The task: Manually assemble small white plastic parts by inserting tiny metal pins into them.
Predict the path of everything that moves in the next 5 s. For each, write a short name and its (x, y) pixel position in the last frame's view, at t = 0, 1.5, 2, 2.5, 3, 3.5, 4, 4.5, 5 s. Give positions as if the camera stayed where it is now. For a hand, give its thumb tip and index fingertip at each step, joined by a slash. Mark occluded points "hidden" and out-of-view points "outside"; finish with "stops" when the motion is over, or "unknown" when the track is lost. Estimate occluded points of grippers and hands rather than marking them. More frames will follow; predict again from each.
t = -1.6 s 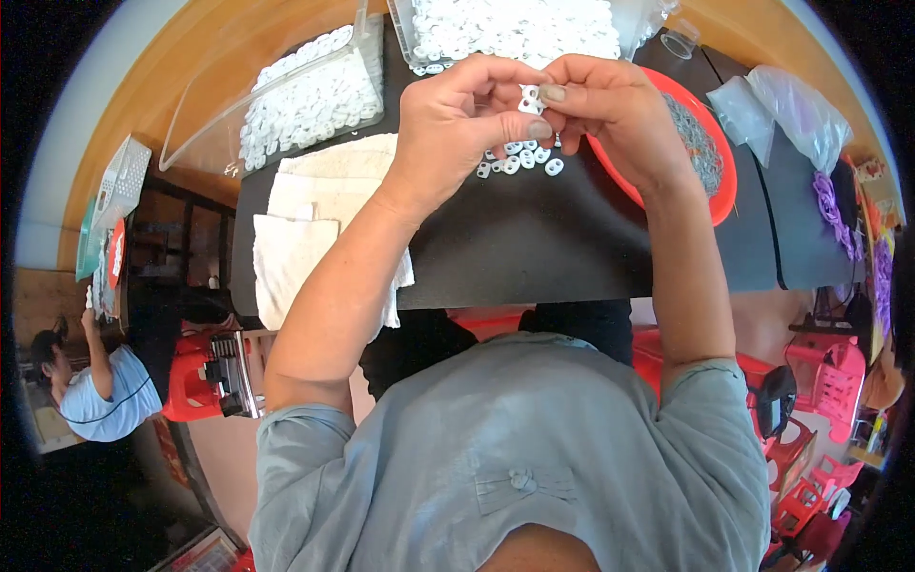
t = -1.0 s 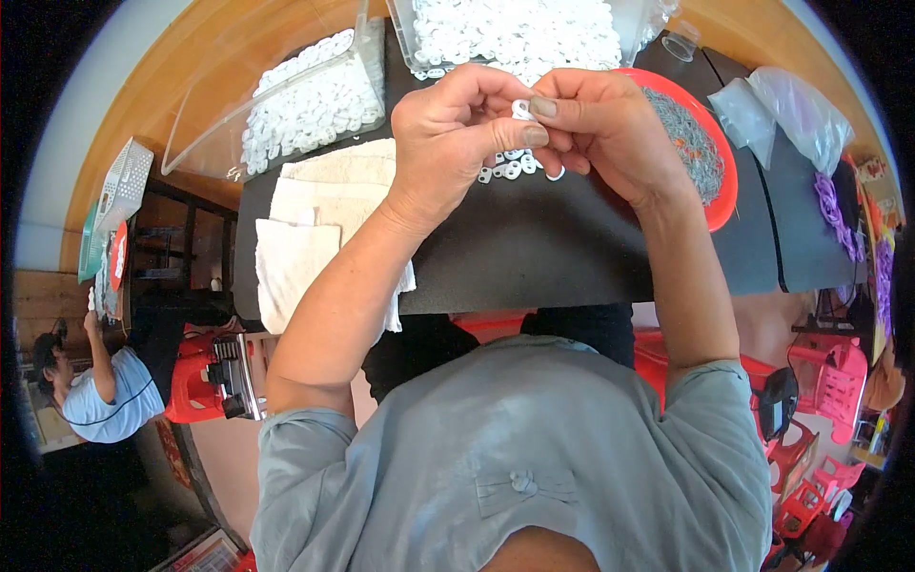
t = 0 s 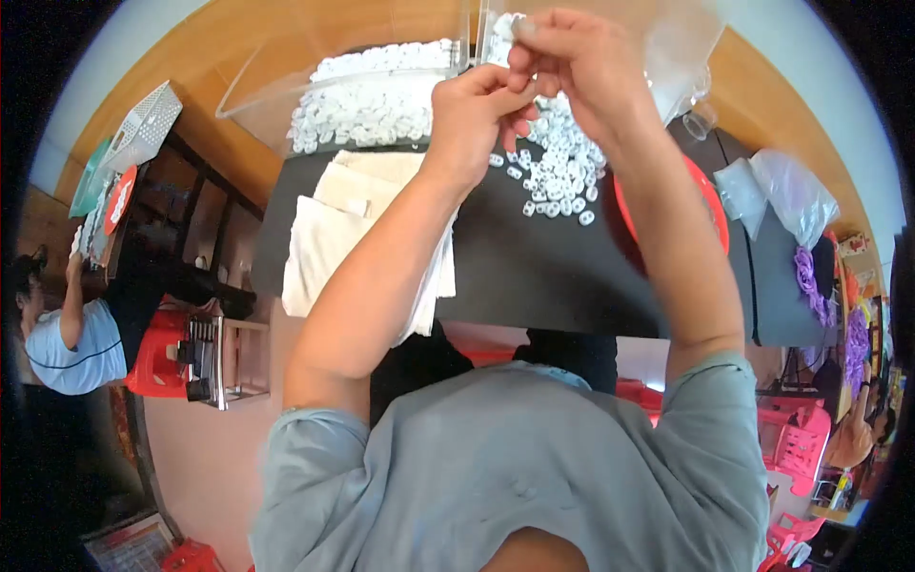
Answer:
left hand: (532, 90)/(530, 90) (584, 168)/(582, 146) (587, 173)/(579, 153) (585, 172)/(576, 153) (586, 171)/(575, 145) (583, 167)/(576, 144) (584, 177)/(578, 160) stops
right hand: (527, 22)/(523, 37) (601, 141)/(593, 158) (596, 148)/(590, 165) (594, 150)/(586, 166) (602, 142)/(591, 158) (598, 143)/(587, 156) (598, 151)/(592, 168) stops

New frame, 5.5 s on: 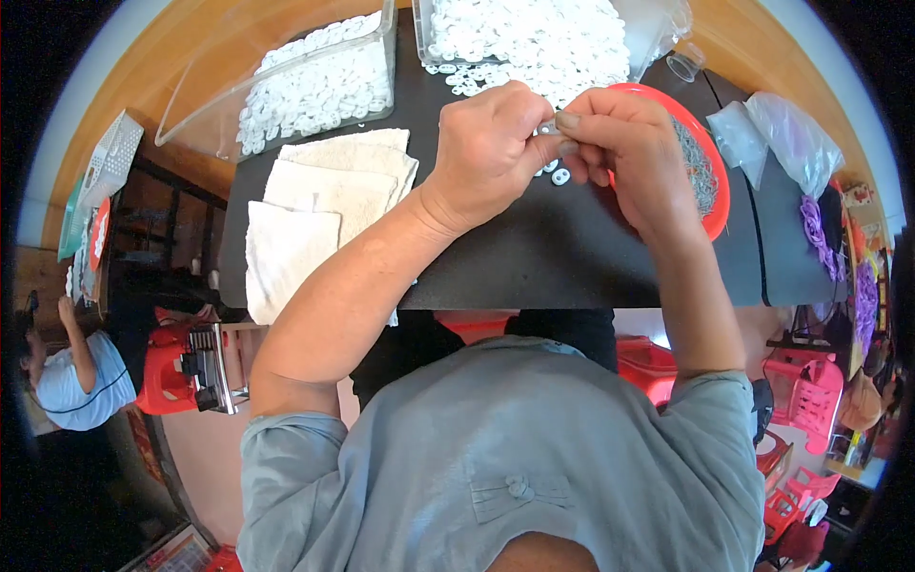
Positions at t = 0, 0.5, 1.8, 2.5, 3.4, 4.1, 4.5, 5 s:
small white oval plastic part: (548, 127) (549, 122) (551, 121) (550, 120) (555, 110) stops
left hand: (561, 145)/(543, 127) (563, 138)/(540, 126) (551, 139)/(546, 118) (551, 139)/(545, 112) (550, 125)/(553, 105) (540, 105)/(545, 115) (541, 111)/(543, 126) (527, 95)/(539, 122)
right hand: (568, 118)/(566, 138) (574, 117)/(566, 130) (570, 113)/(563, 126) (568, 111)/(561, 125) (578, 105)/(569, 117) (572, 110)/(564, 109) (568, 115)/(561, 108) (562, 121)/(558, 102)

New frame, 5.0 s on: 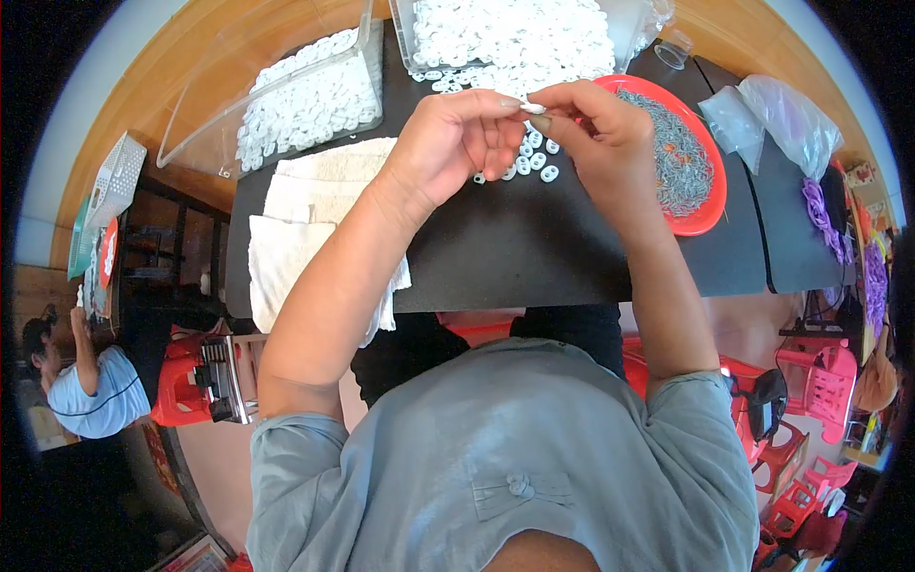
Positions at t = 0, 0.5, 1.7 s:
left hand: (506, 95)/(520, 120) (514, 112)/(516, 104) (488, 94)/(486, 106)
right hand: (543, 118)/(537, 99) (544, 110)/(535, 101) (473, 22)/(480, 36)

